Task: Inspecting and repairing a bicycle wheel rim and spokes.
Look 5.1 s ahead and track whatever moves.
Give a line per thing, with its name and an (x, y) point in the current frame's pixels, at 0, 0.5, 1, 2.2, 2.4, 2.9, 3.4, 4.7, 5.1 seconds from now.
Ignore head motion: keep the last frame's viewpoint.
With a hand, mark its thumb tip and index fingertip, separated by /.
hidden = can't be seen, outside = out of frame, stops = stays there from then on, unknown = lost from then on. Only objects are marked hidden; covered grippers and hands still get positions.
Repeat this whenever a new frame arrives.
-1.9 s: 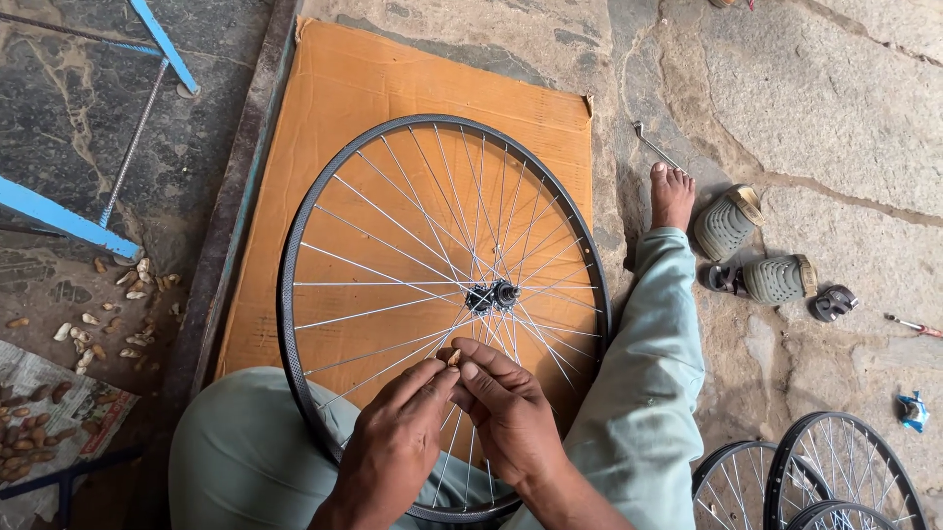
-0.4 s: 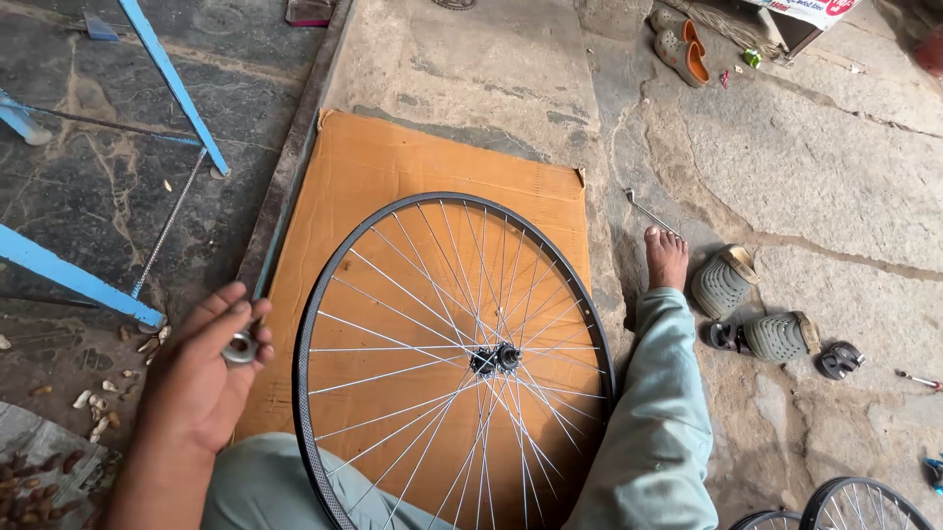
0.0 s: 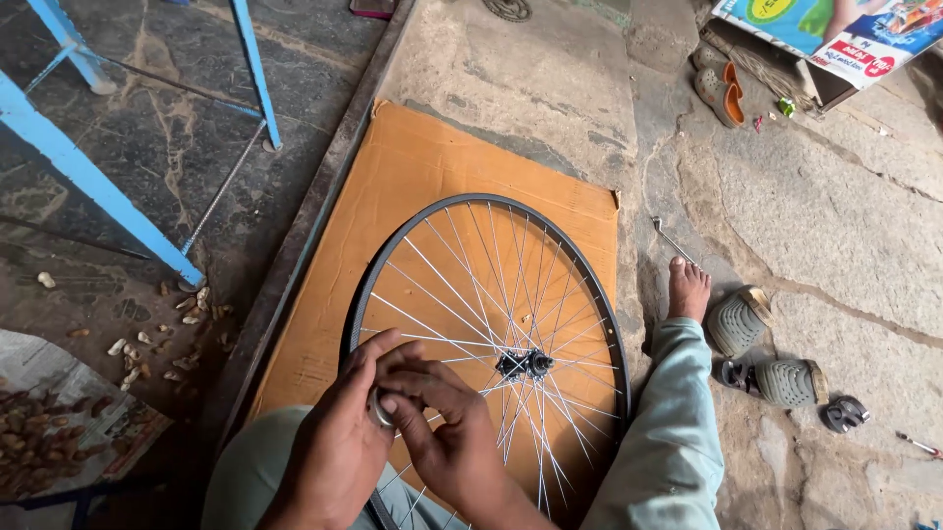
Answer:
black spoked bicycle wheel: (491, 353) (491, 353) (542, 341) (572, 352) (576, 350) (579, 351) (562, 337) (563, 346) (576, 350)
round silver spoke key: (382, 408) (439, 374) (504, 380) hidden hidden hidden (538, 394) hidden hidden
left hand: (343, 357)/(392, 335) (349, 253)/(350, 245) (489, 247)/(504, 202) (536, 243)/(583, 220) (519, 242)/(585, 214) (533, 258)/(587, 220) (513, 233)/(542, 202) (528, 242)/(542, 200) (540, 262)/(547, 206)
right hand: (385, 409)/(383, 382) (424, 403)/(447, 356) (483, 397)/(520, 349) (561, 387)/(541, 374) (560, 414)/(552, 387) (518, 416)/(531, 394) (508, 384)/(533, 371) (536, 414)/(530, 402) (551, 419)/(532, 397)

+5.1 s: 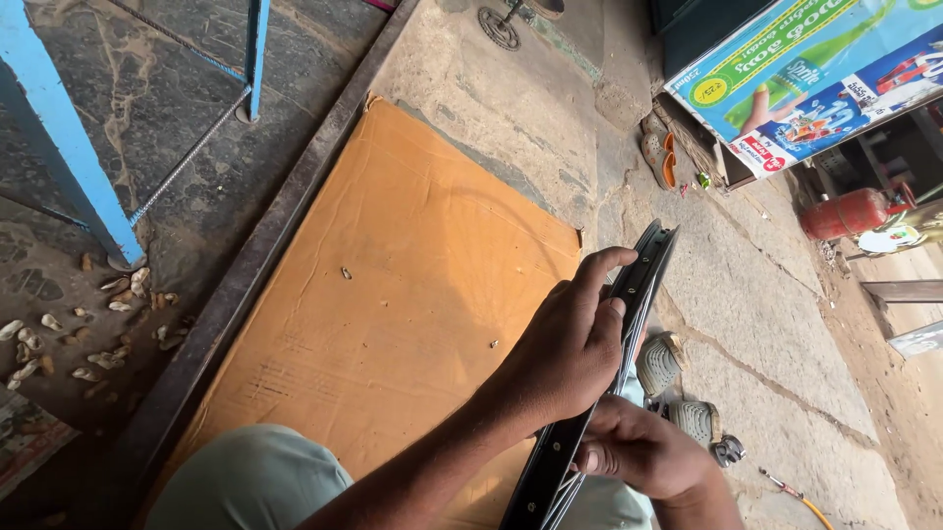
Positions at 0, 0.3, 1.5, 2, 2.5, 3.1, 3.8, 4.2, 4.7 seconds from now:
black spoked bicycle wheel: (597, 390) (596, 385) (580, 389) (554, 382) (560, 371) (580, 383) (636, 375) (712, 424) (755, 402)
round silver spoke key: hidden (580, 442) (565, 433) (542, 434) (490, 432) (485, 456) (764, 436) (755, 461) (743, 493)
left hand: (613, 305)/(623, 250) (612, 298)/(622, 253) (591, 296)/(612, 255) (550, 261)/(576, 240) (521, 257)/(543, 236) (544, 264)/(561, 239) (532, 463)/(513, 466) (582, 416)/(569, 368) outside/(703, 482)
right hand: (581, 462)/(556, 437) (539, 433)/(561, 426) (537, 431)/(549, 410) (529, 462)/(534, 425) (488, 453)/(491, 406) (486, 466)/(480, 427) (727, 403)/(728, 392) (705, 394)/(704, 376) (756, 508)/(700, 437)

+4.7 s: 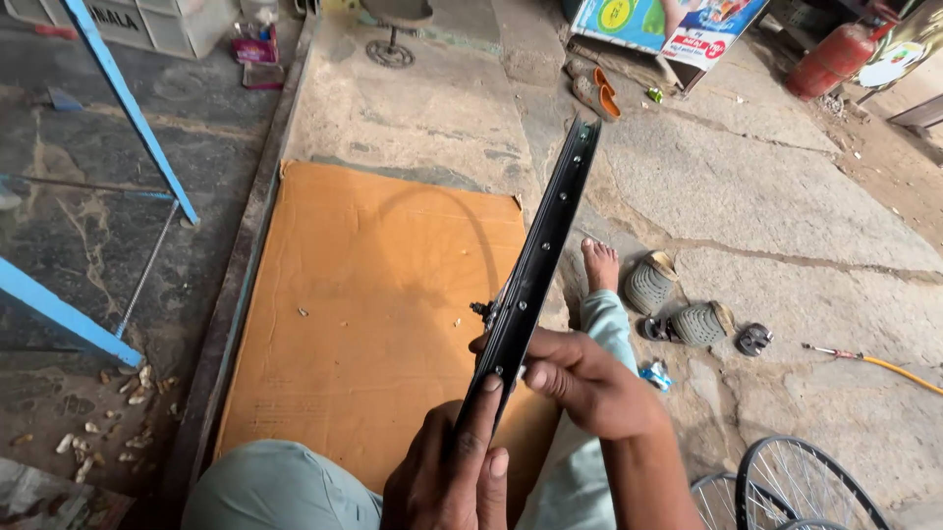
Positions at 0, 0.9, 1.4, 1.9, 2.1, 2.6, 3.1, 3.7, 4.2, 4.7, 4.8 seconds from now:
black spoked bicycle wheel: (519, 302) (541, 316) (558, 344) (596, 361) (585, 358) (585, 368) (575, 359) (563, 328) (555, 345) (567, 336) (572, 336)
round silver spoke key: (522, 372) hidden hidden hidden hidden hidden hidden (561, 432) (549, 435) (536, 439) (533, 440)
left hand: (500, 445)/(492, 376) (508, 471)/(507, 408) (527, 494)/(508, 424) (563, 518)/(532, 447) (561, 529)/(534, 457) outside/(539, 472) outside/(537, 469) (501, 490)/(512, 427) (528, 503)/(515, 425) (519, 490)/(514, 420) (506, 484)/(506, 422)
right hand: (521, 379)/(489, 344) (499, 411)/(505, 368) (531, 417)/(536, 390) (525, 431)/(534, 400) (579, 486)/(555, 448) (605, 463)/(549, 426) (564, 478)/(553, 426) (554, 449)/(561, 385) (551, 408)/(504, 383) (498, 427)/(496, 388) (513, 450)/(498, 394)

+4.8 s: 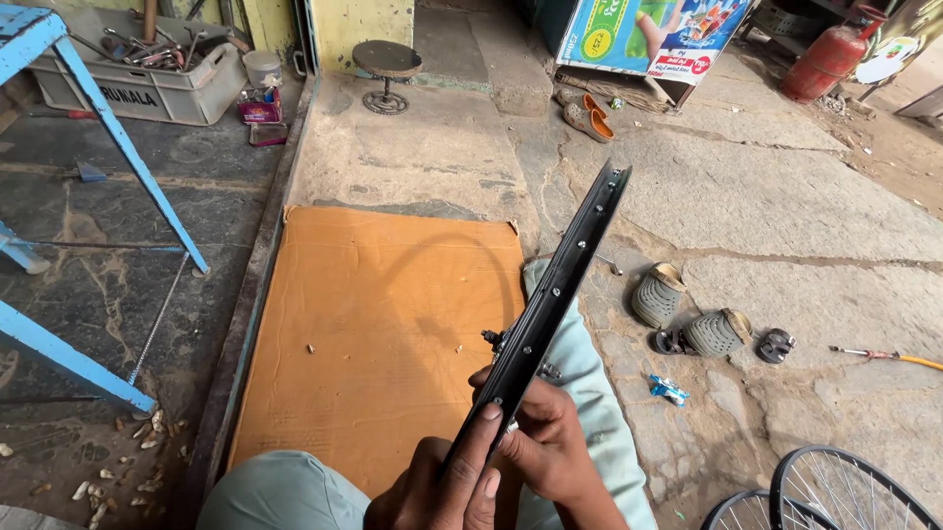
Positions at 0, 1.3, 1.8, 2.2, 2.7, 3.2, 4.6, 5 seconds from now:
black spoked bicycle wheel: (542, 324) (536, 325) (532, 323) (524, 323) (535, 336) (536, 343) (550, 340) (539, 339)
left hand: (487, 470)/(484, 409) (490, 498)/(487, 441) (485, 505)/(477, 446) (492, 505)/(480, 445) (501, 519)/(490, 456) (508, 511)/(493, 451) (492, 493)/(490, 450) (489, 502)/(483, 445)
right hand: (492, 437)/(479, 387) (465, 426)/(465, 397) (455, 428)/(461, 405) (469, 419)/(480, 393) (487, 448)/(475, 419) (528, 443)/(481, 393) (514, 438)/(523, 379) (528, 432)/(485, 413)

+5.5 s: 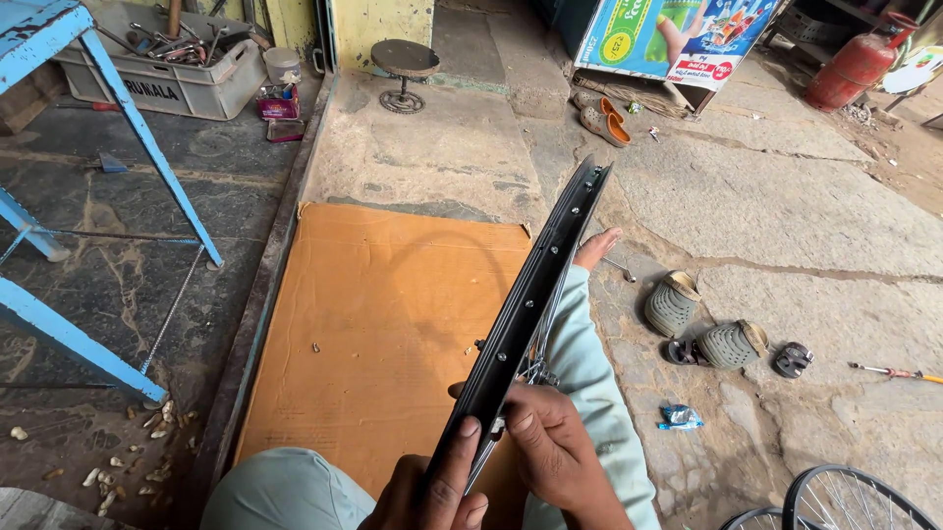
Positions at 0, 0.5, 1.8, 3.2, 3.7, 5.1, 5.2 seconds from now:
black spoked bicycle wheel: (525, 331) (528, 341) (560, 342) (564, 352) (553, 348) stops
round silver spoke key: (498, 427) (509, 434) hidden (535, 455) (532, 439) hidden hidden
left hand: (475, 493)/(460, 426) (491, 503)/(470, 444) (521, 506)/(510, 449) (520, 508)/(512, 461) (516, 501)/(459, 441) (513, 510)/(487, 444) (516, 507)/(486, 443)
right hand: (509, 418)/(475, 387) (502, 454)/(504, 398) (488, 431)/(490, 408) (490, 452)/(487, 417) (519, 450)/(500, 402) (506, 451)/(528, 389) (505, 451)/(526, 386)

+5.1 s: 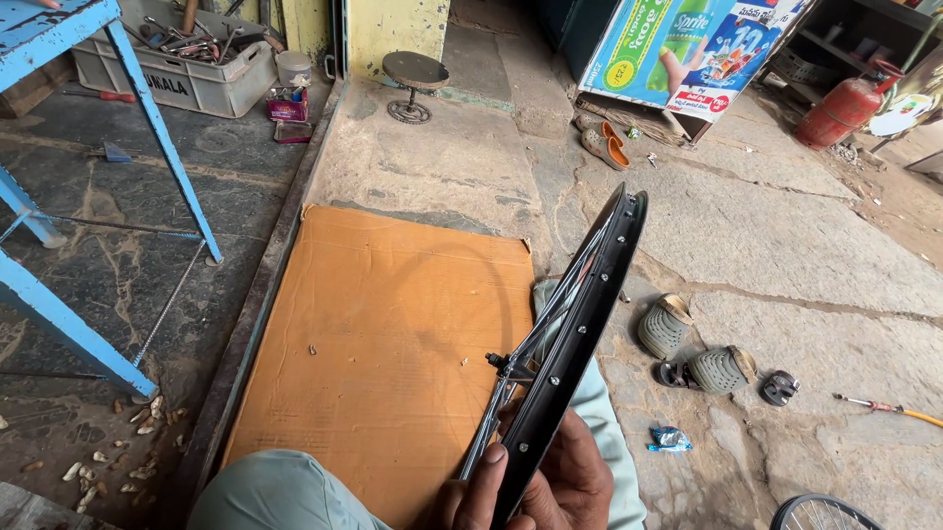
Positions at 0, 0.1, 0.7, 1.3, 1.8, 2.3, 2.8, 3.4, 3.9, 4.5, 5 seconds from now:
black spoked bicycle wheel: (560, 361) (560, 361) (564, 362) (563, 365) (577, 349) (588, 356) (565, 367) (569, 363) (573, 367) (551, 351) (545, 339)
left hand: (520, 520)/(495, 453) (522, 518)/(494, 453) (535, 518)/(491, 452) (540, 514)/(493, 446) (517, 496)/(496, 442) (522, 519)/(521, 457) (498, 514)/(498, 461) (505, 512)/(502, 456) (512, 517)/(478, 452) (503, 507)/(492, 437) (489, 488)/(483, 420)
right hand: (516, 461)/(538, 401) (515, 461)/(537, 398) (545, 471)/(519, 426) (566, 470)/(538, 408) (545, 437)/(573, 378) (575, 431)/(514, 399) (492, 460)/(493, 421) (524, 459)/(504, 409) (512, 483)/(506, 421) (512, 445)/(483, 410) (492, 429)/(492, 382)

